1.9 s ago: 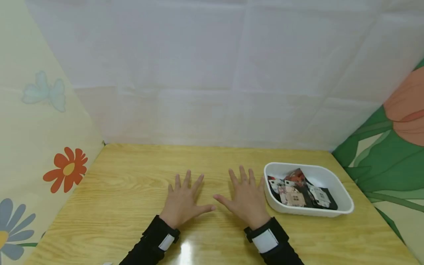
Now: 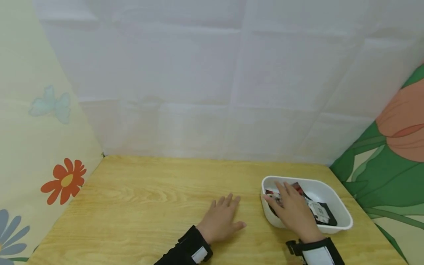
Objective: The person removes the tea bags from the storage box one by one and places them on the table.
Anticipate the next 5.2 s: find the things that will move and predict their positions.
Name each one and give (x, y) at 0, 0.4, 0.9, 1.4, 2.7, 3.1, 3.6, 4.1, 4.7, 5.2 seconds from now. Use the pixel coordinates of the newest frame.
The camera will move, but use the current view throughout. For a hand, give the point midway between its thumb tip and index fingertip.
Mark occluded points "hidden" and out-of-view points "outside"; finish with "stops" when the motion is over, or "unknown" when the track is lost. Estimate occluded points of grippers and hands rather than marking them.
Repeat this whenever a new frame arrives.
white plastic storage box: (307, 205) (307, 205) (307, 205) (307, 205) (288, 207) (282, 208) (278, 209) (276, 214) (271, 211) (271, 212)
left hand: (252, 210) (268, 208) (281, 212) (280, 212) (262, 214) (256, 215) (252, 215) (247, 219) (246, 219) (261, 214)
right hand: (280, 189) (299, 187) (319, 189) (331, 194) (325, 198) (319, 198) (319, 199) (314, 208) (304, 196) (305, 196)

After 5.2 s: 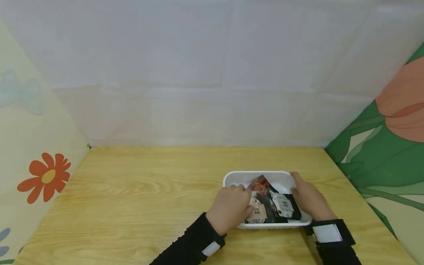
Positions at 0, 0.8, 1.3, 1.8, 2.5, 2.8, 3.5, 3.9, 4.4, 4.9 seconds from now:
pink and black tea bag: (258, 211) (258, 211) (253, 207) (250, 201) (245, 193) (212, 181) (154, 183) (147, 186) (152, 185) (157, 187)

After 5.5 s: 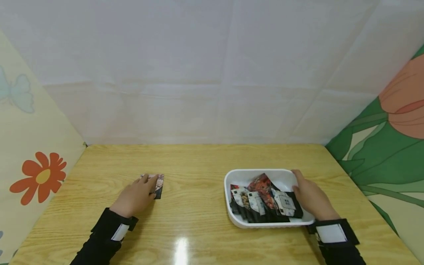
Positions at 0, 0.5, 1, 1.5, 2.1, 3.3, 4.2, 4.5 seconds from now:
pink and black tea bag: (154, 185) (153, 181) (147, 180) stops
pale blue and black tea bag: (256, 205) (256, 205) (256, 205) (256, 205) hidden (269, 202) (231, 173) (201, 173)
left hand: (165, 186) (162, 180) (179, 181) (245, 200) (272, 198) (274, 196) (237, 170) (210, 169)

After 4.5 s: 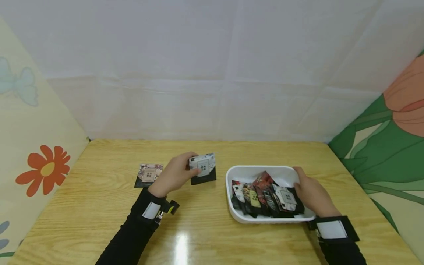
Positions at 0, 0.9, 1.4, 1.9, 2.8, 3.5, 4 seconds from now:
pale blue and black tea bag: (203, 169) (178, 176) stops
left hand: (211, 166) (186, 173) (186, 171) (186, 170) (216, 177) (249, 193) (260, 198)

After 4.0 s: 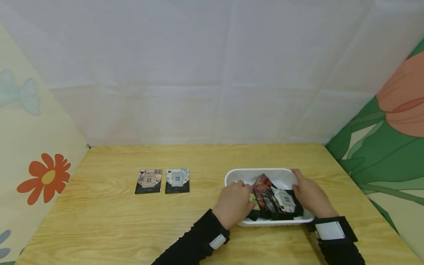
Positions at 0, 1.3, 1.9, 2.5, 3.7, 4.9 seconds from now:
yellow and black tea bag: (254, 202) (257, 206) (255, 202) (238, 176) (207, 177) (206, 179)
left hand: (259, 201) (260, 201) (261, 197) (245, 173) (213, 171) (208, 170)

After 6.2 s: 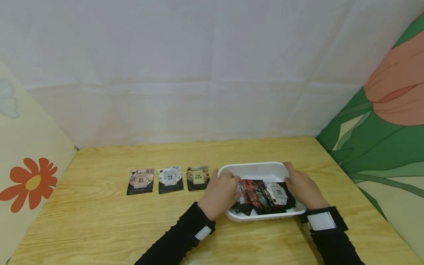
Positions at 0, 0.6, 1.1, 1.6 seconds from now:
left hand: (248, 189) (248, 196) (249, 198) (250, 192)

